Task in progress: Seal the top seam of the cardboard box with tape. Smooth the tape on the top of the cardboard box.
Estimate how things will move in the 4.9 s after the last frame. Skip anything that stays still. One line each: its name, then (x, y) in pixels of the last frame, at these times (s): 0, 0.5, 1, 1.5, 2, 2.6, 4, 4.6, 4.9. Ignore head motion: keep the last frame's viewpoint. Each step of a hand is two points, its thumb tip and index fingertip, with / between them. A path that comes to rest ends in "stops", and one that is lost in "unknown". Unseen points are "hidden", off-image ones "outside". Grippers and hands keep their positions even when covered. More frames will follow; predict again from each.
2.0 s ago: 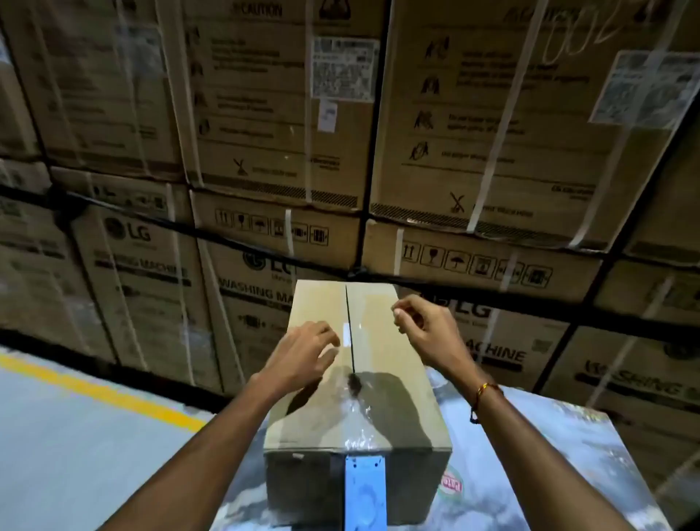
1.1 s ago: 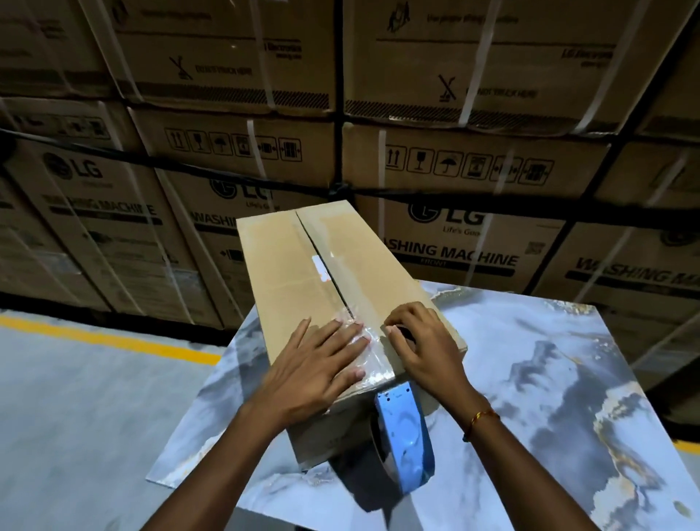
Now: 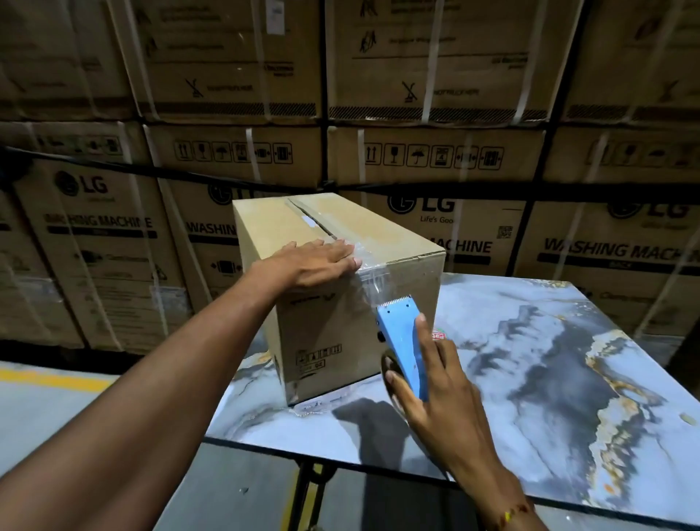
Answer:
blue tape dispenser with clear tape roll: (405, 350) (397, 361) (421, 386) (442, 396) stops
left hand: (358, 260)/(351, 241) (364, 287)/(352, 239) (356, 283)/(346, 237) (348, 278)/(342, 236) (337, 288)/(340, 244) (332, 296)/(341, 245) (328, 249)/(304, 270) (343, 307)/(305, 258) (352, 272)/(304, 264)
right hand: (390, 374)/(421, 313) (394, 355)/(400, 305) (419, 372)/(421, 355) (447, 379)/(445, 385) (401, 327)/(402, 326) (355, 274)/(366, 261) (363, 269)/(371, 260) (389, 259)/(388, 261) (389, 259)/(388, 261)

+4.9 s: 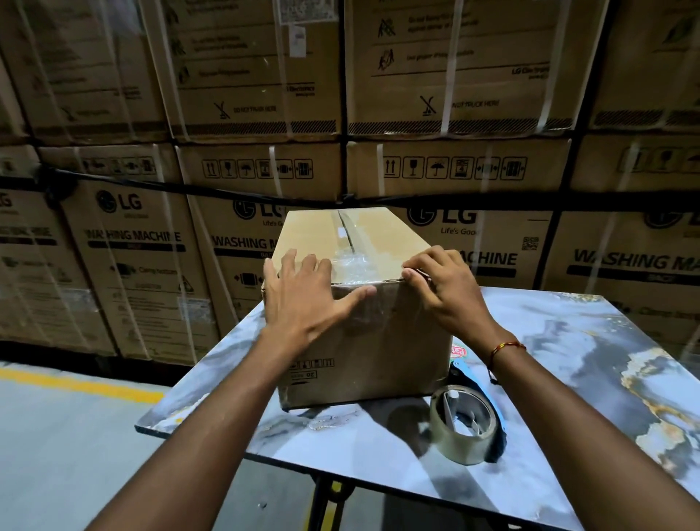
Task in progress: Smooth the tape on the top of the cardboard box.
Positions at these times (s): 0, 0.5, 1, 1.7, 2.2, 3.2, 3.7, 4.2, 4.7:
left hand: (370, 284)/(323, 276) (365, 328)/(332, 272) (349, 295)/(331, 274) (343, 287)/(331, 273) (355, 324)/(329, 275) (380, 258)/(370, 267) (374, 260)/(352, 268) (368, 308)/(331, 275) (361, 323)/(339, 271)
right hand: (408, 271)/(407, 273) (408, 271)/(408, 273) (368, 291)/(406, 276) (374, 284)/(408, 277) (369, 318)/(404, 274) (396, 309)/(404, 272) (377, 299)/(407, 278) (385, 317)/(404, 271) (395, 321)/(404, 267)

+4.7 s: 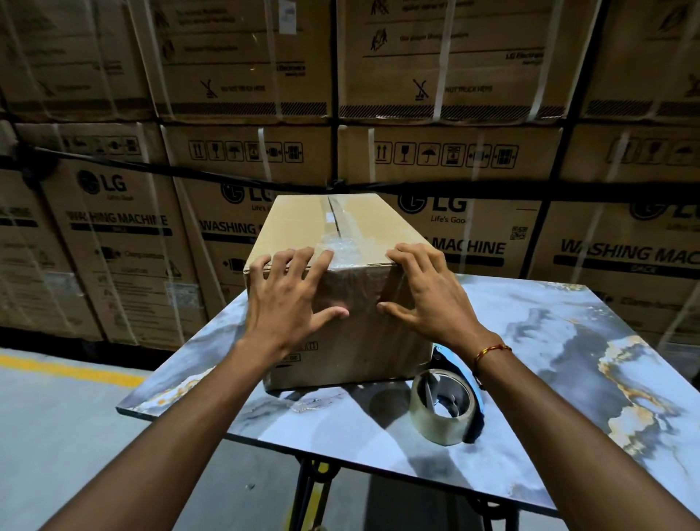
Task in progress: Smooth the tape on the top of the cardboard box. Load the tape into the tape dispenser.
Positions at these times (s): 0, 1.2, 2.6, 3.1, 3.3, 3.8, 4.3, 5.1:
blue tape dispenser with clear tape roll: (447, 400) (441, 400) (444, 415) (440, 413) (441, 414) (447, 416) (448, 417) (452, 422)
left hand: (345, 306)/(324, 254) (448, 400)/(417, 395) (437, 393)/(426, 354) (444, 398)/(426, 353) (439, 394)/(424, 352) (430, 366)/(420, 353) (437, 354)/(422, 363) (456, 403)/(442, 348)
right hand: (379, 305)/(389, 251) (464, 404)/(476, 406) (459, 452)/(464, 433) (458, 437)/(463, 435) (462, 448)/(466, 447) (476, 477)/(474, 477) (478, 487)/(483, 494) (480, 485)/(484, 490)

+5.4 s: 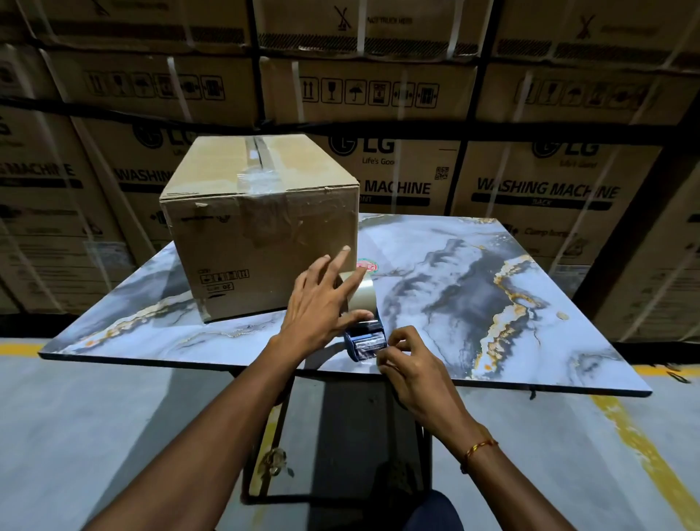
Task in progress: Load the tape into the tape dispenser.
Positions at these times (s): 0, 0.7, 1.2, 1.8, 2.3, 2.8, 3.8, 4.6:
left hand: (368, 312)/(362, 269) (364, 365)/(361, 366) (361, 365)/(359, 367) (353, 356)/(359, 350) (363, 365)/(361, 362) (356, 358)/(358, 363) (359, 364)/(358, 367) (359, 368)/(340, 354)
right hand: (382, 363)/(383, 365) (387, 354)/(381, 355) (387, 360)/(385, 352) (384, 357)/(386, 359) (386, 358)/(387, 360) (382, 349)/(383, 358) (385, 360)/(400, 340) (369, 347)/(389, 338)

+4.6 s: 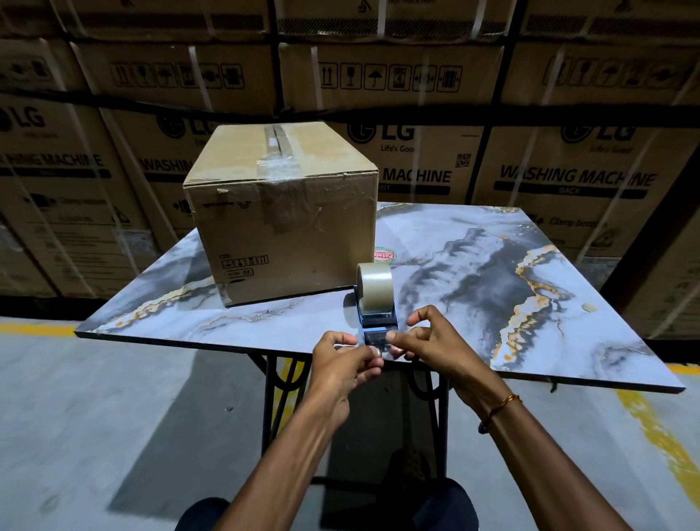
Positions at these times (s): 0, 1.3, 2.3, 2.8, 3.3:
blue tape dispenser with clear tape roll: (376, 303) (376, 303) (377, 309) (382, 319) (460, 301)
left hand: (376, 354)/(357, 340) (386, 343)/(361, 327) (362, 310)/(364, 302) (370, 317)/(372, 318) (442, 300)/(445, 304)
right hand: (386, 333)/(406, 325) (397, 346)/(408, 329) (402, 310)/(399, 303) (400, 318)/(394, 312) (474, 303)/(469, 298)

